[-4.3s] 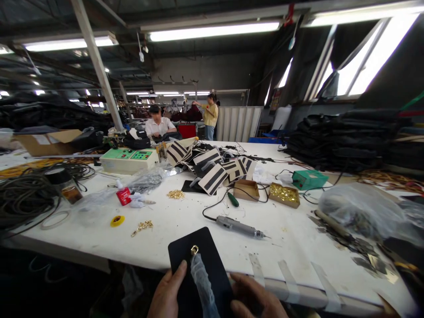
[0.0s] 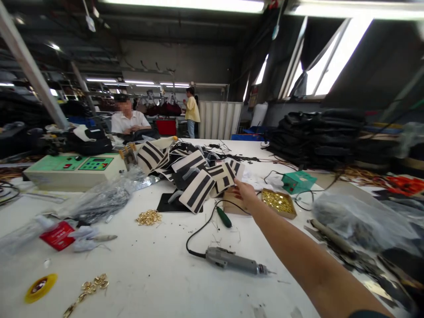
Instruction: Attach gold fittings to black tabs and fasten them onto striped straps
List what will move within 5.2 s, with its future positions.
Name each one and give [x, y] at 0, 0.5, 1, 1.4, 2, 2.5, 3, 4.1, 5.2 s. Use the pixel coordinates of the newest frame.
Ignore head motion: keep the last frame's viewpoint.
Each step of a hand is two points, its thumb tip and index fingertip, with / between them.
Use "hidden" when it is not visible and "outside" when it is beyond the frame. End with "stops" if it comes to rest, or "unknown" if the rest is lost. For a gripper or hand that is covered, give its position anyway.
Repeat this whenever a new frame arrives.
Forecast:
black and striped panel with wrapped handle: [229, 173] [221, 185] outside outside outside outside outside outside outside
gold ring fitting: hidden hidden hidden hidden hidden [112, 285] outside outside outside
right hand: [234, 180]/[234, 183] [229, 210]/[228, 203] outside [96, 293]/[96, 283] [90, 290]/[99, 283] [111, 287]/[117, 285] outside outside outside

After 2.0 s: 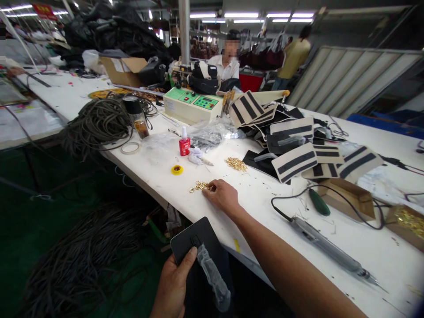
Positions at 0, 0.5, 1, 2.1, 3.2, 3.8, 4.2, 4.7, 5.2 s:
black and striped panel with wrapped handle: [202, 265] [207, 272] [237, 295] outside outside outside outside outside outside
gold ring fitting: hidden [226, 195] [245, 265] outside [290, 315] [295, 312] hidden hidden hidden
left hand: [197, 246]/[197, 241] [203, 253]/[203, 243] [237, 276]/[230, 255] outside/[266, 311] outside/[283, 315] outside/[291, 315] outside/[300, 290] [311, 303]/[300, 299] [294, 267]/[283, 261]
right hand: [206, 190]/[209, 189] [226, 196]/[228, 198] [246, 271]/[245, 268] outside outside outside outside outside [303, 271]/[303, 277]

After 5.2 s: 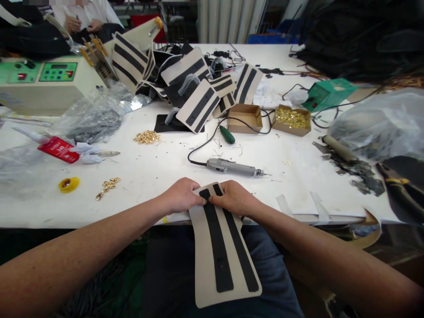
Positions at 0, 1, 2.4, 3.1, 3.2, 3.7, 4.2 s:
black and striped panel with wrapped handle: [224, 246] [222, 231] [220, 237] [223, 238] [223, 236] [225, 240] [225, 240]
small gold screw: hidden hidden hidden [286, 165] [258, 174] [204, 198] [204, 199]
left hand: [206, 202]/[199, 203] [206, 203]/[209, 197] [207, 203]/[208, 198] [206, 204]/[205, 198] stops
right hand: [212, 200]/[215, 204] [217, 202]/[219, 203] [293, 168]/[291, 169] [284, 166]/[284, 168] [258, 178]/[259, 180] [206, 199]/[208, 202] [206, 197]/[209, 200]

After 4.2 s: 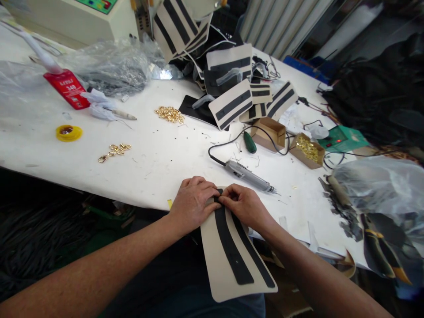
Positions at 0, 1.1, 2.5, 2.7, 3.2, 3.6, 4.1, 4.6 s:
black and striped panel with wrapped handle: [234, 247] [230, 240] [233, 251] [234, 251] [234, 250] [234, 248] [233, 247] [230, 238]
gray electric screwdriver: [249, 177] [245, 174] [273, 175] [271, 175] [261, 178] [259, 173] [257, 173] [275, 156]
left hand: [220, 204]/[220, 196] [220, 204]/[221, 196] [222, 203]/[221, 196] [222, 203]/[221, 197] [219, 201]/[219, 199] [221, 203]/[220, 197] [219, 202]/[219, 196] [221, 205]/[219, 184]
right hand: [222, 198]/[223, 201] [244, 182]/[248, 171] [237, 186]/[238, 185] [233, 187]/[236, 186] [227, 188]/[233, 191] [225, 192]/[231, 189] [223, 182]/[229, 190] [262, 168]/[249, 169]

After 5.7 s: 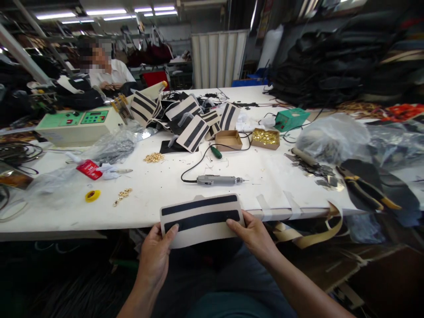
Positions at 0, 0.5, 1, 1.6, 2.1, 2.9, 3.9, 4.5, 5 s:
black and striped panel with wrapped handle: [201, 220] [179, 243] [152, 241] [128, 243] [128, 248] [188, 263] [191, 263] [191, 259] [194, 249]
gold ring fitting: hidden hidden hidden hidden [116, 207] [185, 239] [186, 246] [188, 247] [193, 238]
left hand: [175, 224]/[171, 218] [179, 247]/[178, 236] [152, 244]/[153, 244] [128, 249]/[126, 247] [118, 258]/[125, 250] [171, 263]/[183, 255] [176, 262]/[186, 256] [180, 258]/[188, 254] [186, 248]/[193, 245]
right hand: [229, 221]/[224, 214] [195, 240]/[180, 245] [131, 203]/[133, 203] [115, 198]/[117, 199] [110, 208]/[118, 209] [185, 242]/[186, 246] [189, 248]/[188, 246] [200, 260]/[188, 247] [203, 241]/[186, 238]

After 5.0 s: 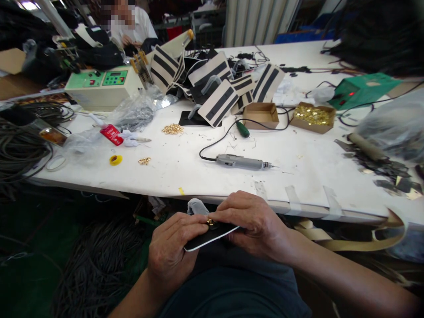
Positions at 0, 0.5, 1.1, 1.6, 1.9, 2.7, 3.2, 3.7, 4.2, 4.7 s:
black and striped panel with wrapped handle: [211, 233] [210, 224] [207, 224] [205, 223] [205, 221] [206, 223] [212, 206] [208, 206] [204, 223] [204, 224]
left hand: [201, 229]/[211, 229] [212, 200]/[212, 198] [212, 189]/[212, 186] [212, 189]/[212, 188] [211, 189]/[209, 187] [210, 188]/[214, 185] [211, 191]/[212, 187] [211, 190]/[212, 186] stops
right hand: [222, 227]/[203, 221] [219, 197]/[224, 204] [220, 184]/[223, 189] [219, 185]/[220, 189] [218, 186]/[220, 187] [218, 185]/[218, 181] [295, 167]/[291, 168] [304, 161]/[301, 162] [299, 158]/[299, 161] [263, 165]/[266, 168]

